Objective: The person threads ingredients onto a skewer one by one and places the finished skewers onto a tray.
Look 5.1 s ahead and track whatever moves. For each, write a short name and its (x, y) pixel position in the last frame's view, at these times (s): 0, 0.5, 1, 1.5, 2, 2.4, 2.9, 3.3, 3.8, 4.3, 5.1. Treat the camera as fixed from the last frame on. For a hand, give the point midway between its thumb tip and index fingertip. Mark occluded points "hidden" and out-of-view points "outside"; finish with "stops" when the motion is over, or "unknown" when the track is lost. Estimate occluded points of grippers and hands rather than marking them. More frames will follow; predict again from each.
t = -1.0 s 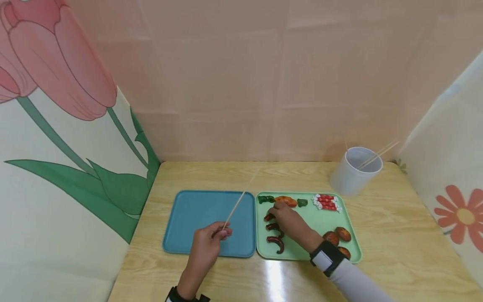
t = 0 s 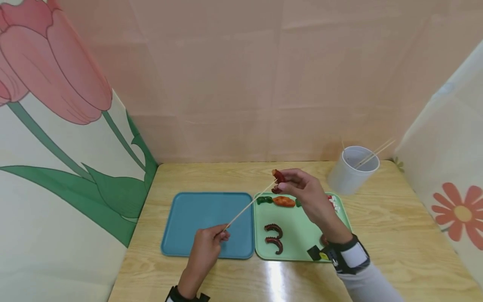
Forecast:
dark red toy octopus tentacle: (280, 179) (279, 178) (276, 182) (261, 196) (245, 207) (238, 207) (237, 208) (239, 210) stops
dark red toy octopus tentacle: (275, 227) (275, 227) (275, 227) (275, 227) (275, 227) (269, 226) (272, 212) (288, 173) (285, 175) (280, 177) (267, 188)
right hand: (291, 179) (290, 179) (286, 183) (272, 201) (265, 211) (283, 225) (282, 212) (299, 172) (297, 172) (291, 177) (280, 193)

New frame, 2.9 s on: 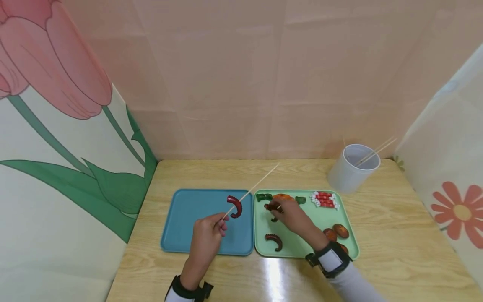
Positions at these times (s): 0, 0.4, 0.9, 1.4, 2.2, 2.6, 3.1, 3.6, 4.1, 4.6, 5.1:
dark red toy octopus tentacle: (272, 209) (289, 170) (286, 172) (281, 174) (268, 185) (268, 186) (254, 195) (243, 194) (244, 198) (246, 201) (249, 204)
dark red toy octopus tentacle: (276, 239) (276, 239) (276, 239) (276, 239) (276, 239) (276, 239) (276, 239) (276, 239) (271, 238) (287, 184) (285, 180)
left hand: (238, 220) (238, 222) (241, 223) (239, 223) (238, 221) (237, 223) (239, 219) (228, 217) (228, 220) (229, 223) (232, 224)
right hand: (282, 209) (300, 170) (298, 169) (292, 174) (281, 190) (280, 191) (266, 199) (278, 230) (283, 238) (297, 184) (298, 177)

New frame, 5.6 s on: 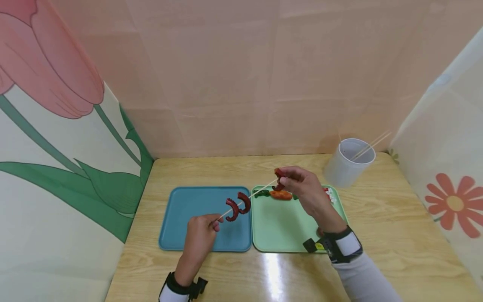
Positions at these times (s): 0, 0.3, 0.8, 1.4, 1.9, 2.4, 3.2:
dark red toy octopus tentacle: (281, 177) (278, 179) (272, 183) (265, 186) (265, 187) (264, 189) (254, 197)
right hand: (292, 174) (288, 177) (283, 183) (277, 187) (276, 189) (274, 193) (265, 197)

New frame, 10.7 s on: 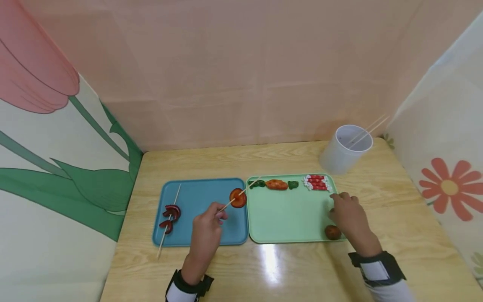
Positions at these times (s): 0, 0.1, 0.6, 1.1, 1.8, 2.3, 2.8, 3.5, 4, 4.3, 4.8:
wooden skewer: (240, 194) (239, 195) (238, 194) (241, 195) (258, 190) (259, 192) (261, 192) (256, 194) (248, 194) stops
brown toy mushroom cap: (238, 198) (238, 198) (236, 198) (238, 199) (246, 202) (250, 204) (257, 200) (253, 198) (247, 198) (243, 197) (242, 197)
brown toy mushroom cap: (334, 213) (334, 213) (332, 211) (316, 186) (296, 165) (298, 164) (279, 176) (268, 185) (260, 184) (255, 184) (254, 185)
left hand: (235, 213) (235, 213) (235, 211) (236, 211) (243, 212) (246, 218) (253, 217) (245, 216) (239, 215) stops
right hand: (342, 205) (346, 209) (345, 215) (325, 189) (311, 163) (311, 167) (294, 180) (284, 188) (310, 204) (343, 226) (339, 231)

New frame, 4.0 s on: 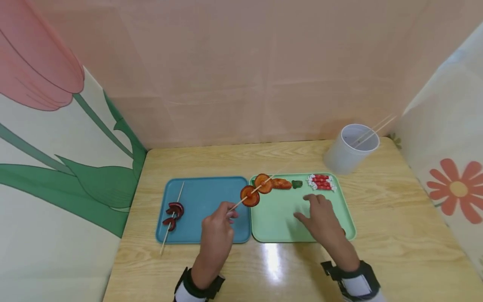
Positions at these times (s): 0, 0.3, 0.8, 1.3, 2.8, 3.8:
wooden skewer: (251, 193) (248, 192) (248, 191) (249, 193) (264, 191) (207, 203)
brown toy mushroom cap: (250, 196) (246, 195) (245, 196) (245, 197) (252, 201) (203, 212)
brown toy mushroom cap: (263, 183) (259, 183) (258, 183) (259, 185) (267, 189) (210, 199)
brown toy mushroom cap: (343, 232) (332, 231) (329, 230) (318, 205) (291, 173) (219, 186)
left hand: (242, 214) (239, 213) (238, 213) (238, 215) (243, 218) (208, 230)
right hand: (314, 204) (347, 226) (343, 232) (326, 205) (304, 172) (290, 187)

